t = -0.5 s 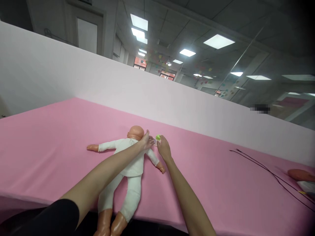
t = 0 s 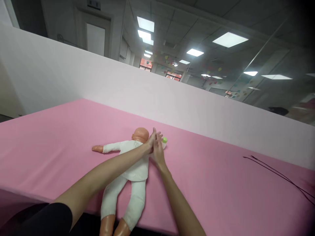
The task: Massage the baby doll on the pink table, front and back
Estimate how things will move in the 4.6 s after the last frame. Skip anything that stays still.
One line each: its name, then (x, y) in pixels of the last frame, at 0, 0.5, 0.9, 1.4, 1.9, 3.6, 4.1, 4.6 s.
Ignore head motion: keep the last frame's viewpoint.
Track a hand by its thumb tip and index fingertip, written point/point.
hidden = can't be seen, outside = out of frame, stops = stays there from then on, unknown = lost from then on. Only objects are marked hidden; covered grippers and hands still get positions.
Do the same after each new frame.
right hand: (157, 139)/(159, 132) (140, 142)/(142, 133) (142, 149)/(141, 151) (138, 155)/(135, 155) (138, 161)/(135, 163) (165, 148)/(165, 139) (150, 140)/(154, 131) (127, 148)/(137, 134)

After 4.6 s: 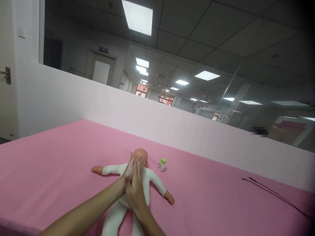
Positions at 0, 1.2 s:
left hand: (136, 157)/(146, 156) (131, 178)/(132, 183)
right hand: (131, 168)/(138, 155) (139, 180)/(136, 184)

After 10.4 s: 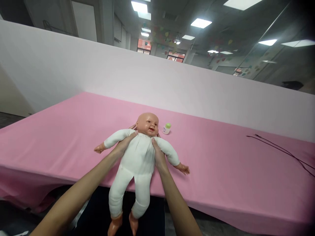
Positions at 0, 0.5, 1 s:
baby doll in white outfit: (138, 158) (139, 146) (139, 148)
right hand: (153, 137)/(150, 134) (149, 130)/(142, 133) (153, 141)/(149, 141)

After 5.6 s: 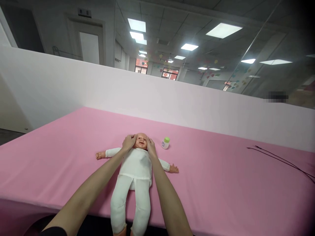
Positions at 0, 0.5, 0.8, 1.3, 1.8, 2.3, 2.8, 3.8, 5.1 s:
right hand: (147, 137)/(144, 139) (141, 147)/(147, 138) (144, 146)/(147, 139) (147, 145)/(147, 140) (157, 157)/(158, 159) (168, 163)/(171, 169) (146, 171)/(143, 168) (147, 172)/(142, 168) (168, 159)/(167, 156)

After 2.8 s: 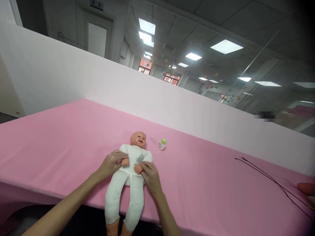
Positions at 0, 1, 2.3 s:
left hand: (124, 160)/(129, 158) (128, 160)/(131, 160) (111, 141)/(108, 143)
right hand: (143, 168)/(140, 164) (143, 169)/(139, 165) (164, 159)/(163, 156)

